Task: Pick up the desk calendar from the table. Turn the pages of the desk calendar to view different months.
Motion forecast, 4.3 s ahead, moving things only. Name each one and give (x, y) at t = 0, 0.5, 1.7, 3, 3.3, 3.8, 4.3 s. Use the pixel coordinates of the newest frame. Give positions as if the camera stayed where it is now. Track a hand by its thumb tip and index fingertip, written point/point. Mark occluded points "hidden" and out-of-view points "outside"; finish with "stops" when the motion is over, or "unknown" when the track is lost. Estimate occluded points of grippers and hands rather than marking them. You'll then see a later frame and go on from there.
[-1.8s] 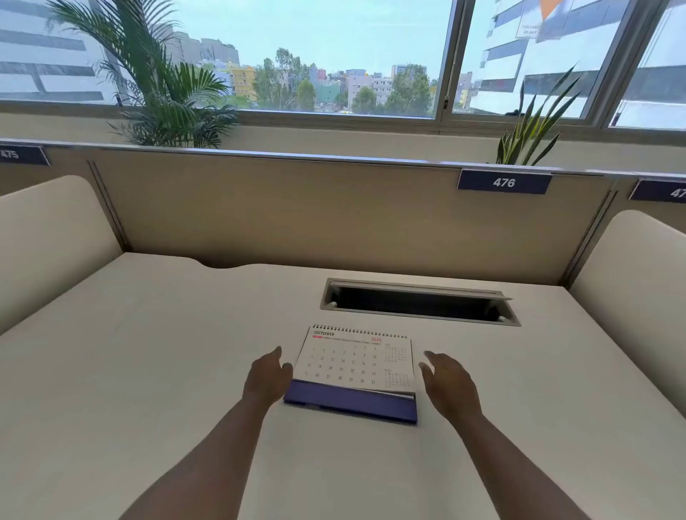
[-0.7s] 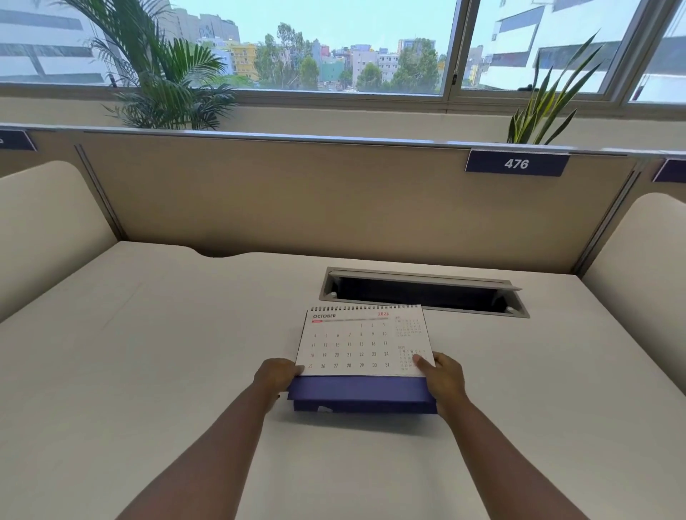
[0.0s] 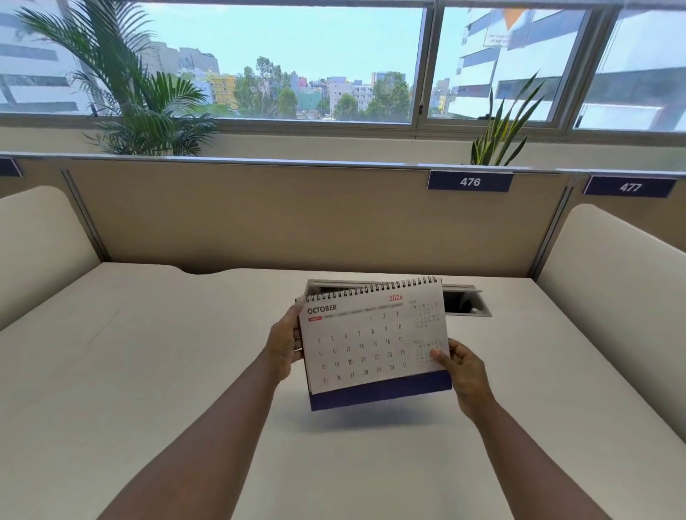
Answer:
spiral desk calendar with blue base: (374, 343) (378, 367) stops
left hand: (304, 299)/(323, 320) (317, 311)/(323, 328) (319, 318)/(324, 337) stops
right hand: (430, 351)/(429, 342) (436, 374)/(438, 369) (430, 373)/(431, 391) (450, 316)/(437, 320) (449, 364)/(446, 363) (432, 371)/(449, 374) (437, 364)/(444, 377)

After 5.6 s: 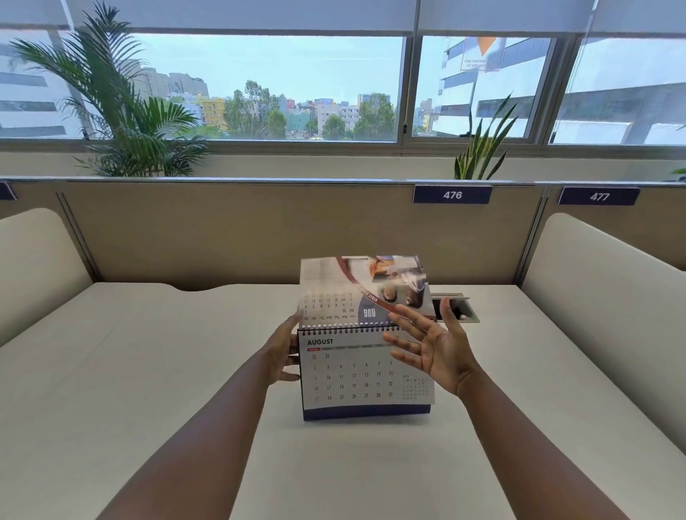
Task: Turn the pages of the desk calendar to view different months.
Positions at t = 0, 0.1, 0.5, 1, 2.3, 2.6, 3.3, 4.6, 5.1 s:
left hand: (304, 313)/(319, 347) (309, 322)/(318, 347) (308, 325)/(316, 344) (310, 322)/(316, 344) (288, 315)/(314, 346) (284, 315)/(315, 348) (309, 323)/(316, 345) (312, 321)/(314, 345) (289, 305)/(318, 346)
right hand: (441, 297)/(396, 305) (441, 300)/(396, 307) (432, 363)/(431, 372) (421, 381)/(439, 377) (465, 320)/(405, 340) (460, 295)/(395, 304) (434, 331)/(435, 331) (420, 368)/(436, 369) (452, 325)/(409, 343)

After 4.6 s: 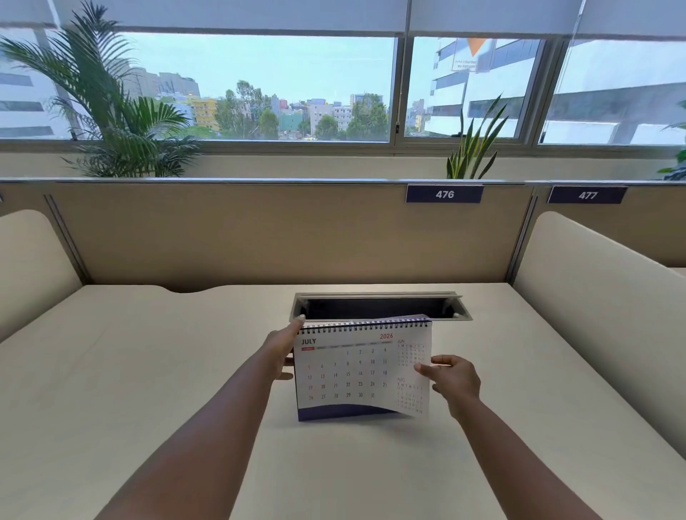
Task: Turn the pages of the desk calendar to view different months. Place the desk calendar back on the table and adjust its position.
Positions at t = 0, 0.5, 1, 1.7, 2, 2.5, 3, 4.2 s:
spiral desk calendar with blue base: (362, 369) (363, 370) (360, 369) (363, 368) (361, 370) (364, 370) (394, 357) (438, 354)
left hand: (306, 321)/(309, 344) (283, 305)/(313, 345) (278, 300)/(314, 345) (304, 323)/(308, 342) (303, 326)/(306, 344) (304, 316)/(311, 343) (340, 333)/(345, 325) (371, 378)/(380, 364)
right hand: (415, 366)/(430, 366) (445, 322)/(403, 341) (445, 292)/(392, 296) (343, 335)/(336, 314) (377, 330)/(377, 323) (416, 351)/(436, 344) (432, 366)/(435, 352) (466, 387)/(473, 387)

